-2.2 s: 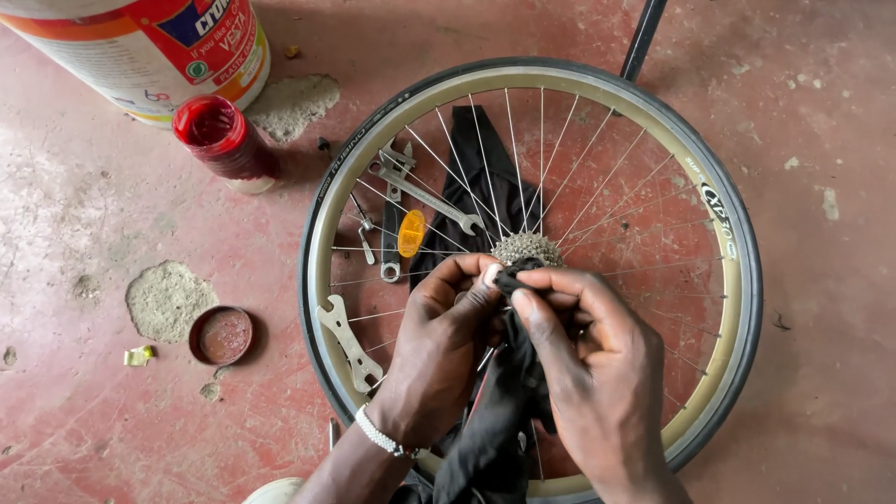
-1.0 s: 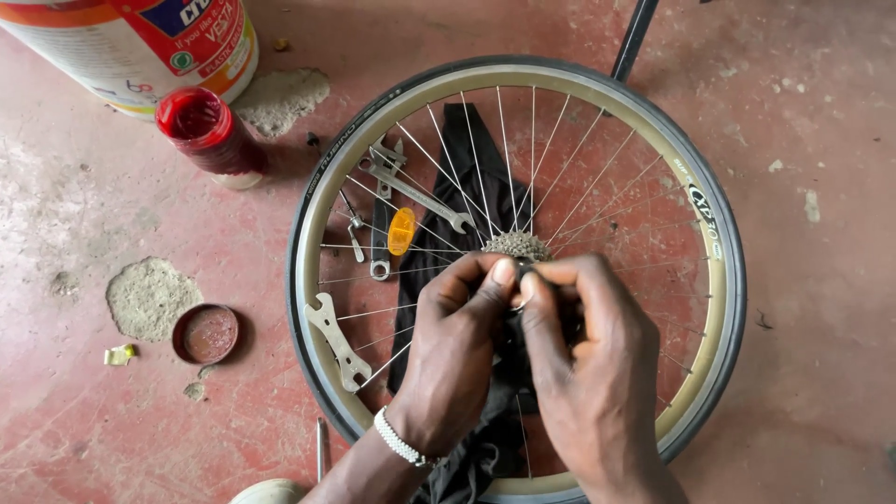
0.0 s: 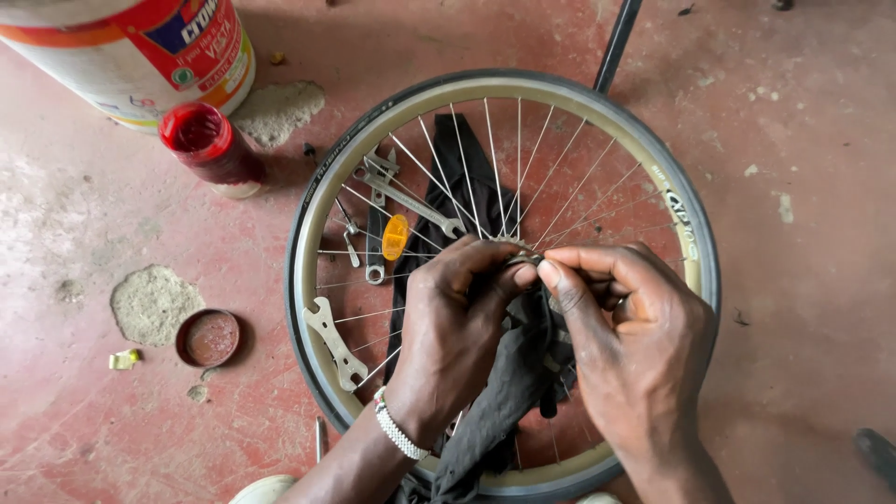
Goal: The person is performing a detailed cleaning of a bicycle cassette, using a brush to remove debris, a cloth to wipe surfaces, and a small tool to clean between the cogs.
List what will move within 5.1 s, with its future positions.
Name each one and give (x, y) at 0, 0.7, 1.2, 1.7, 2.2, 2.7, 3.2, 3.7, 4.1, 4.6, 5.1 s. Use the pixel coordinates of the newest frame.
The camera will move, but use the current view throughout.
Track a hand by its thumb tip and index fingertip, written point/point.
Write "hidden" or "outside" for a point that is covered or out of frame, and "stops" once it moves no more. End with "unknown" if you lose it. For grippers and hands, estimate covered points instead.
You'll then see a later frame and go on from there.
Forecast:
small silver cassette cog: (526, 258) (780, 274) (867, 227) (889, 177) (801, 231) (735, 157) (835, 196) (827, 147) outside outside outside
small black cleaning rag: (510, 375) (859, 384) (855, 355) outside (833, 309) (782, 285) outside outside outside outside (890, 256)
left hand: (534, 277)/(533, 266) (761, 243)/(735, 224) outside/(853, 204) (892, 171)/(862, 173) (784, 204)/(779, 206) (685, 156)/(689, 175) (831, 133)/(803, 162) (825, 132)/(772, 153) (821, 131)/(763, 191) outside/(833, 138) (812, 194)/(779, 228)
right hand: (547, 276)/(556, 263) outside/(862, 281) outside/(861, 290) unknown

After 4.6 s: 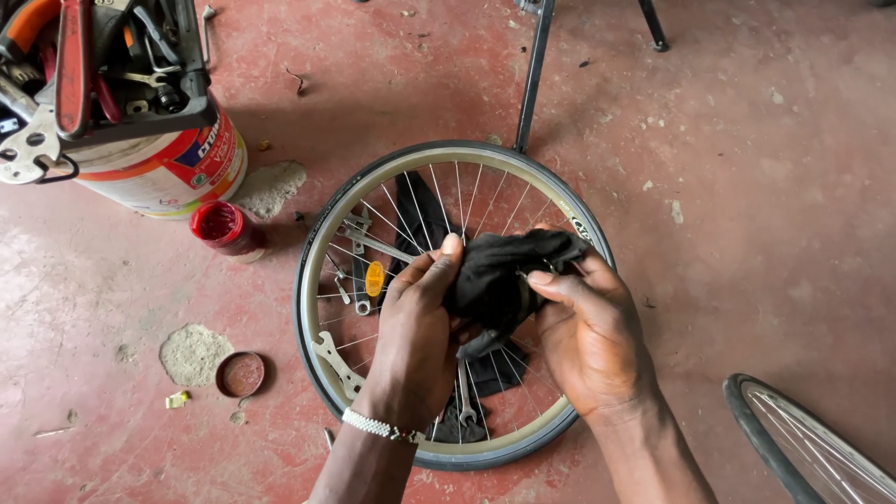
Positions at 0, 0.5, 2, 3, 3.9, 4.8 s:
small silver cassette cog: (524, 277) (517, 284) (531, 283) (512, 253) (455, 244) (494, 244)
small black cleaning rag: (501, 280) (511, 285) (515, 306) (511, 298) (513, 312) (504, 301)
left hand: (456, 229)/(473, 258) (491, 267)/(495, 276) (506, 262)/(513, 286) (512, 263)/(498, 239) (451, 241)/(460, 221) (491, 251)/(500, 236)
right hand: (528, 276)/(535, 228) (548, 260)/(519, 256) (536, 253)/(521, 277) (544, 259)/(529, 254) (547, 255)/(544, 251) (518, 267)/(519, 250)

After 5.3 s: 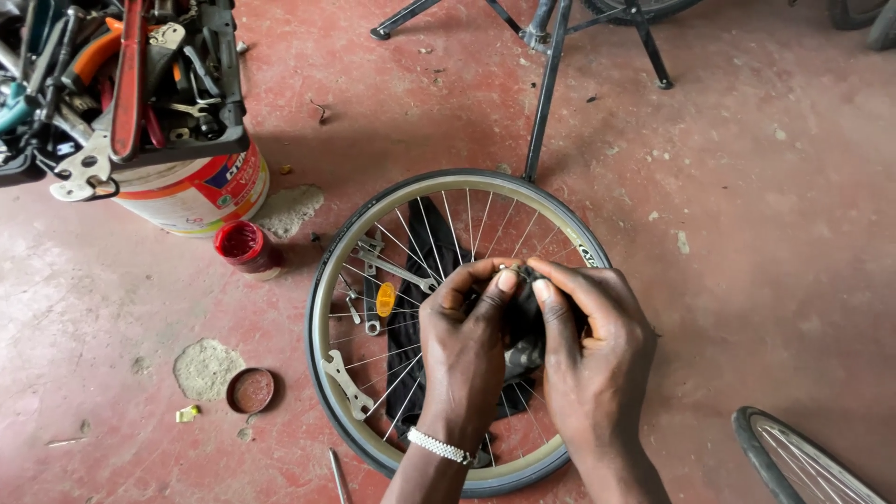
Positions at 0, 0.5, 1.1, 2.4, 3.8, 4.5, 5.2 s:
small silver cassette cog: (512, 269) (514, 269) hidden (520, 274) (518, 287) (507, 277) (497, 268)
left hand: (512, 277)/(519, 268) (499, 277)/(516, 257) (515, 280)/(526, 280) (504, 273)/(522, 268) (508, 271)/(516, 271) (513, 272)/(516, 263) (489, 266)/(496, 264)
right hand: (544, 292)/(534, 267) (535, 295)/(533, 280) (539, 299)/(535, 281) (531, 296)/(535, 277) (544, 271)/(528, 296) (509, 279)/(505, 294) (497, 284)/(504, 286)

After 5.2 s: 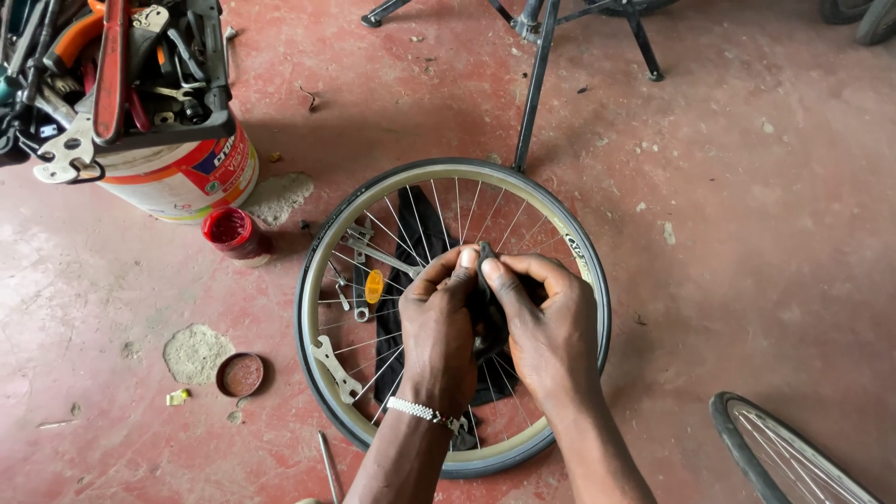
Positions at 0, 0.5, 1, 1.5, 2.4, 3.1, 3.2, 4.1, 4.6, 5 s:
small silver cassette cog: (479, 252) (481, 258) (489, 250) (492, 260) (481, 253) (479, 248) (488, 251) (461, 264) (475, 246) (494, 256)
small black cleaning rag: (491, 305) (493, 295) (491, 299) (497, 294) (496, 294) (504, 297) (506, 295) (489, 319) (509, 295) (510, 295)
left hand: (471, 251)/(478, 249) (464, 243)/(477, 234) (491, 250)/(500, 244) (488, 243)/(495, 236) (469, 241)/(484, 229) (459, 242)/(480, 225) (478, 248)/(494, 233) (472, 252)/(479, 243) (492, 250)/(501, 263) (485, 281)/(499, 255)
right hand: (478, 267)/(485, 270) (504, 248)/(504, 248) (494, 256)/(494, 265) (498, 251)/(490, 266) (505, 271)/(510, 234) (536, 264)/(537, 250) (530, 261)/(531, 246) (491, 282)/(480, 292) (517, 269)/(510, 256) (516, 280)/(512, 257)

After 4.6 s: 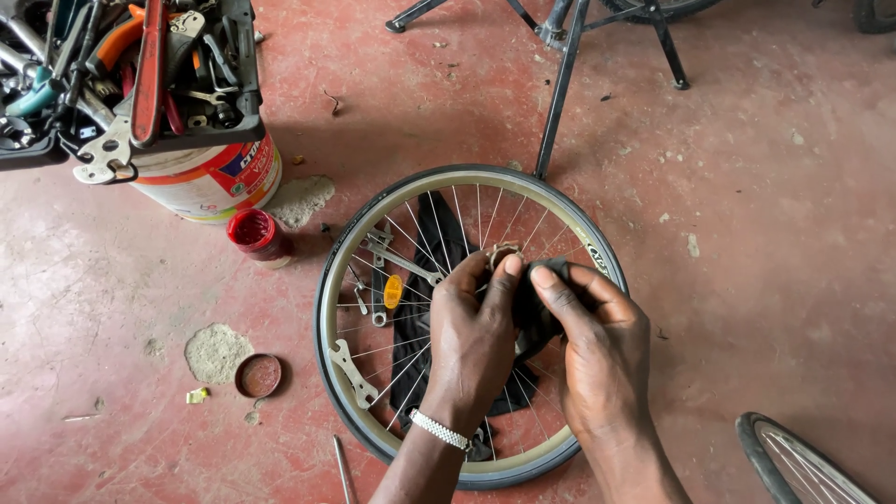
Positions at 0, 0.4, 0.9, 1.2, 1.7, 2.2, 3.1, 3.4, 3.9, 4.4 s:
small silver cassette cog: (503, 258) (522, 268) (516, 284) (513, 287) (514, 287) (518, 291) stops
small black cleaning rag: (536, 308) (537, 308) (531, 311) (528, 312) (526, 310) (523, 313) (536, 326) (526, 338) (533, 320) (534, 318)
left hand: (521, 262)/(528, 275) (512, 293)/(528, 267) (515, 315)/(522, 300) (514, 321)/(524, 300) (515, 314)/(526, 292) (523, 317)/(529, 310) (530, 310)/(525, 327) (525, 322)/(522, 337) (527, 304)/(521, 327) (520, 312)/(524, 316)
right hand: (545, 282)/(537, 268) (544, 293)/(540, 270) (542, 297)/(533, 274) (535, 294)/(524, 272) (538, 293)/(529, 269) (534, 298)/(523, 276) (544, 296)/(528, 283) (533, 307)/(508, 290) (542, 294)/(526, 279) (543, 306)/(534, 278)

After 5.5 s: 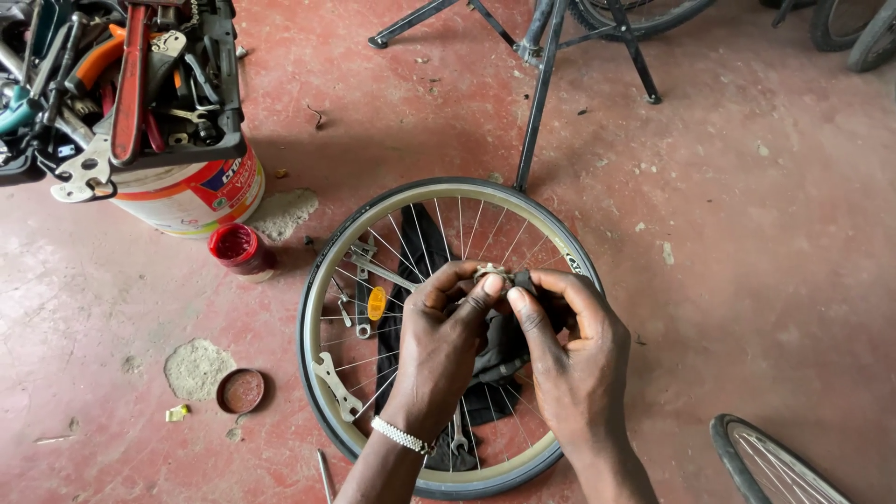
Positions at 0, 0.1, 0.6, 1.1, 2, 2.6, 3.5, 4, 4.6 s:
small silver cassette cog: (493, 274) (502, 274) (510, 284) (523, 297) (520, 297) (507, 277) (532, 298) (540, 290) hidden
small black cleaning rag: (507, 336) (512, 333) (519, 337) (528, 336) (524, 335) (515, 323) (532, 342) (538, 336) (535, 350)
left hand: (499, 282)/(504, 276) (509, 288)/(519, 256) (522, 304)/(519, 299) (507, 331)/(523, 316) (518, 324)/(530, 326) (504, 283)/(515, 274) (519, 325)/(537, 294) (547, 312)/(550, 280) (521, 346)/(540, 327)
right hand: (515, 303)/(523, 286) (526, 301)/(529, 286) (536, 299)/(537, 281) (530, 315)/(531, 300) (533, 310)/(530, 297) (530, 303)/(531, 283) (545, 314)/(540, 297) (552, 308)/(555, 291) (553, 339)/(530, 308)

